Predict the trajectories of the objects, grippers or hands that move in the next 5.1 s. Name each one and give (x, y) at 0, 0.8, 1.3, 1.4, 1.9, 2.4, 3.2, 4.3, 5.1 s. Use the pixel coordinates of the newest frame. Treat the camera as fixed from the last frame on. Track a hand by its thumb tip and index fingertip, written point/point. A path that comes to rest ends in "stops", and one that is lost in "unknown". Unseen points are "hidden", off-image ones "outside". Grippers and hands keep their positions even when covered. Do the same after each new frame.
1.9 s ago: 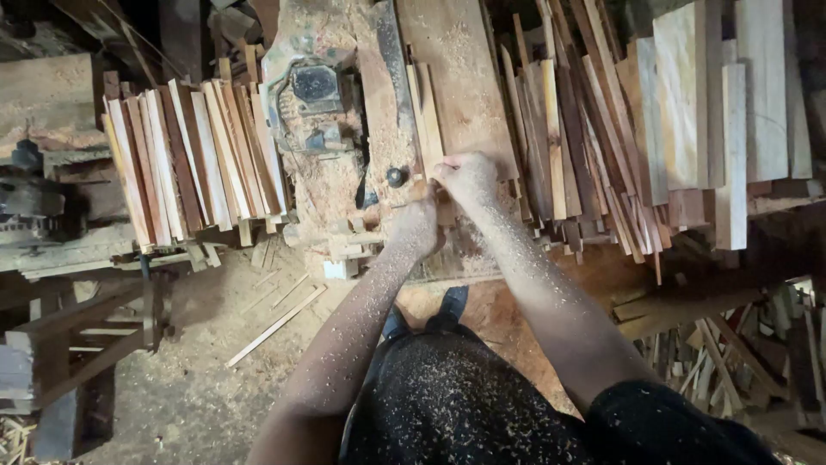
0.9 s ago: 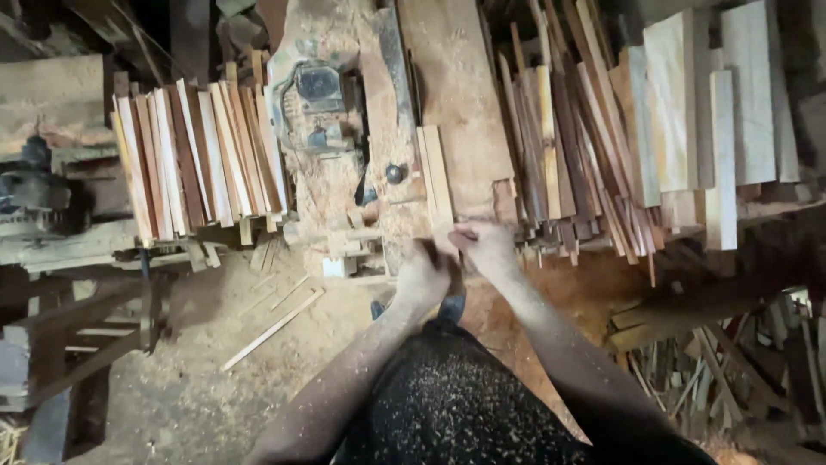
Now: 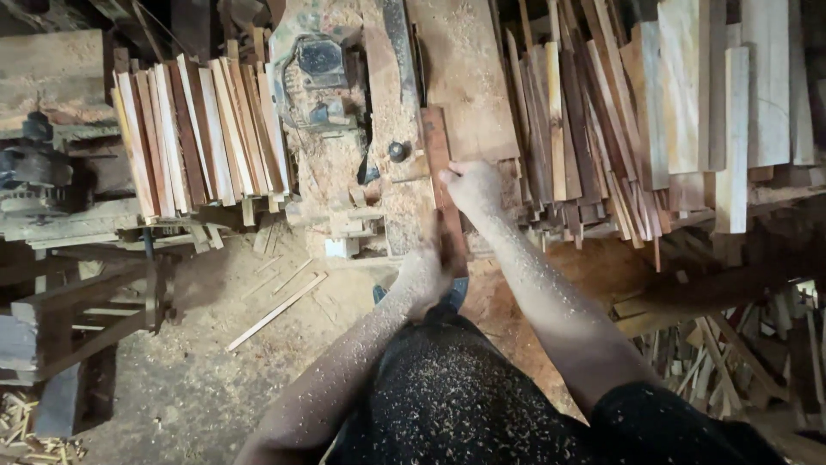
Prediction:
tan and reddish wood strip: (444, 187) (438, 157) (436, 116) (436, 115) (433, 93) (444, 166) (489, 178) (371, 150) (221, 108)
thin tan wood strip: hidden hidden hidden hidden (421, 93) (432, 165) (452, 187) (360, 146) (213, 110)
left hand: (462, 259)/(440, 228) (448, 252)/(437, 196) (440, 215)/(434, 183) (445, 211)/(433, 164) (436, 173)/(431, 141) (464, 246)/(447, 225) (461, 237)/(461, 226) (382, 212)/(373, 190) (237, 168)/(229, 155)
right hand: (439, 174)/(447, 164) (434, 146)/(443, 140) (436, 164)/(445, 156) (437, 157)/(446, 149) (435, 137)/(443, 131) (444, 217)/(457, 212) (501, 193)/(475, 199) (372, 194)/(379, 203) (238, 146)/(244, 157)

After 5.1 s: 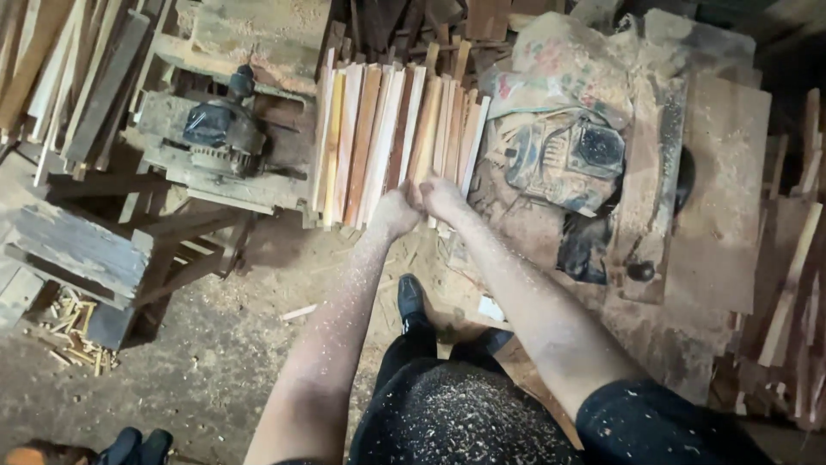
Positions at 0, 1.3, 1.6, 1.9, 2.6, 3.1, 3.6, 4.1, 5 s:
yellow wood strip: (790, 284) (790, 284) (790, 284) (790, 284) (790, 284) (779, 283) (802, 329) outside outside
dark weathered wood plank: hidden hidden hidden hidden hidden (765, 270) (781, 313) (825, 305) (819, 304)
left hand: (420, 204)/(410, 183) (747, 403)/(761, 362) (776, 406)/(785, 387) (816, 415)/(802, 399) (824, 394)/(786, 377) (796, 371)/(744, 340) (786, 391)/(778, 380) outside outside/(788, 350)
right hand: (425, 179)/(421, 187) (749, 364)/(749, 342) outside (770, 414)/(770, 406) (765, 379)/(776, 367) (761, 365)/(758, 363) outside outside (688, 371)/(686, 371)

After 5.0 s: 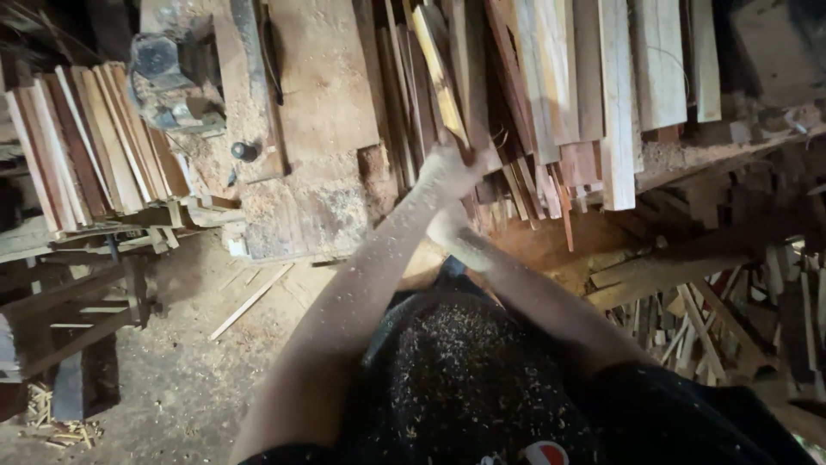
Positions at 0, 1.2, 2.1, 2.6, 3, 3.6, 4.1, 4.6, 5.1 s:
grey-brown wood slat: hidden (435, 114) (405, 134) (295, 161) (286, 198) (270, 179) (264, 173) (269, 158) (267, 125)
left hand: (494, 158)/(452, 141) (418, 167)/(409, 171) (416, 190)/(410, 178) (314, 235)/(324, 206) (311, 251)/(318, 234) (304, 250)/(289, 209) (319, 273)/(292, 204) (307, 249)/(293, 192) (299, 216)/(291, 166)
right hand: (421, 208)/(429, 210) (451, 209)/(445, 223) (414, 148)/(421, 162) (322, 146)/(341, 128) (319, 175)/(329, 159) (310, 165)/(317, 155) (296, 163)/(303, 152) (298, 148)/(305, 140) (307, 145)/(317, 144)

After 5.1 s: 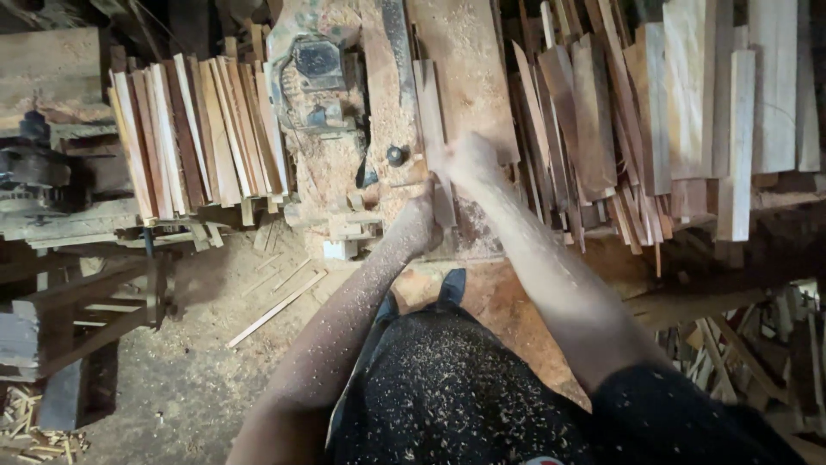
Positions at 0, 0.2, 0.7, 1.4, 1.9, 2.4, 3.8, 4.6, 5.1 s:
grey-brown wood slat: (434, 138) (432, 130) (424, 92) (456, 189) (442, 187) (437, 181) (426, 94) (429, 110) (429, 118)
left hand: (434, 227)/(429, 179) (439, 221)/(430, 166) (431, 175)/(423, 134) (429, 201)/(437, 215) (456, 257)/(429, 216) (455, 278)/(438, 214) (435, 180)/(425, 143) (435, 182)/(434, 152) (448, 194)/(443, 176)
right hand: (438, 160)/(442, 160) (434, 164)/(438, 157) (432, 128)/(434, 124) (463, 184)/(463, 171) (441, 171)/(447, 167) (434, 168)/(440, 159) (433, 128)/(435, 122) (433, 141)/(438, 136) (433, 158)/(434, 153)

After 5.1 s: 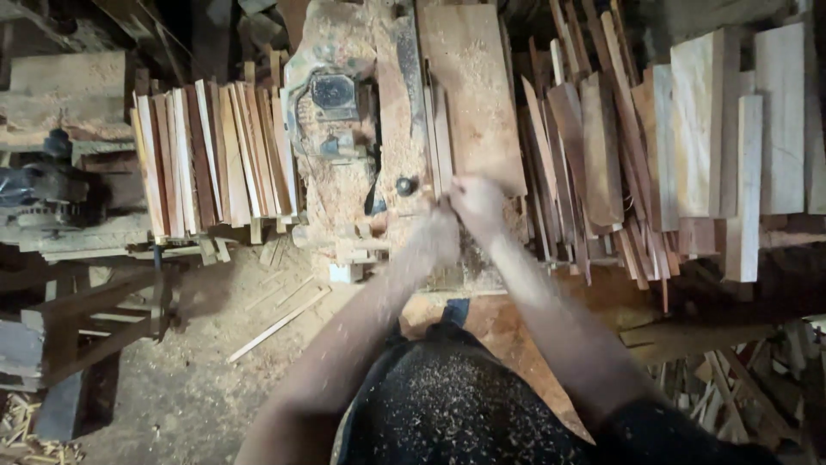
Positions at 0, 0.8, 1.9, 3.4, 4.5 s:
grey-brown wood slat: (440, 149) (386, 183) (215, 141) hidden hidden
dark weathered wood plank: (601, 150) (601, 150) hidden (593, 137) (584, 156)
rough brown wood plank: (570, 147) (570, 147) hidden (567, 134) (555, 163)
slim pale wood strip: hidden hidden hidden (541, 166) (558, 174)
left hand: (457, 224)/(453, 206) (410, 249)/(402, 228) (227, 198)/(221, 184) (568, 226)/(562, 214) (586, 208)/(574, 198)
right hand: (443, 187)/(444, 182) (404, 222)/(404, 205) (243, 186)/(238, 168) (576, 177)/(588, 180) (565, 261)/(570, 265)

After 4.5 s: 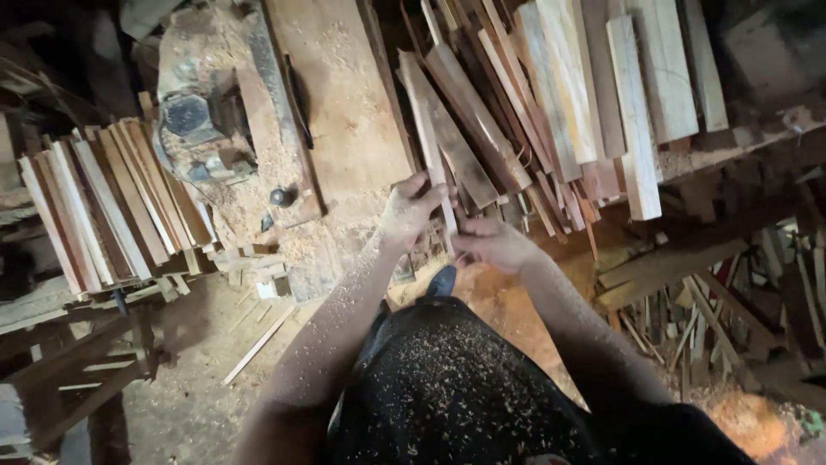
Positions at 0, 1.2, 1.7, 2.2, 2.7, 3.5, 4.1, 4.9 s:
rough brown wood plank: (454, 142) (454, 142) (454, 142) (454, 142) (454, 142) (454, 142) (436, 120) (462, 105)
slim pale wood strip: (431, 152) (384, 200) (274, 203) (184, 208) (152, 183) hidden hidden hidden
left hand: (452, 187)/(446, 176) (334, 228)/(338, 211) (221, 198)/(231, 184) (173, 248)/(178, 234) (131, 232)/(143, 222) (206, 222)/(214, 206) (418, 183)/(413, 174) (468, 222)/(445, 214)
right hand: (450, 243)/(457, 246) (389, 233)/(390, 237) (329, 302)/(348, 306) (209, 289)/(207, 266) (186, 233)/(185, 227) (249, 225)/(232, 202) (452, 182)/(473, 142) (496, 180)/(505, 164)

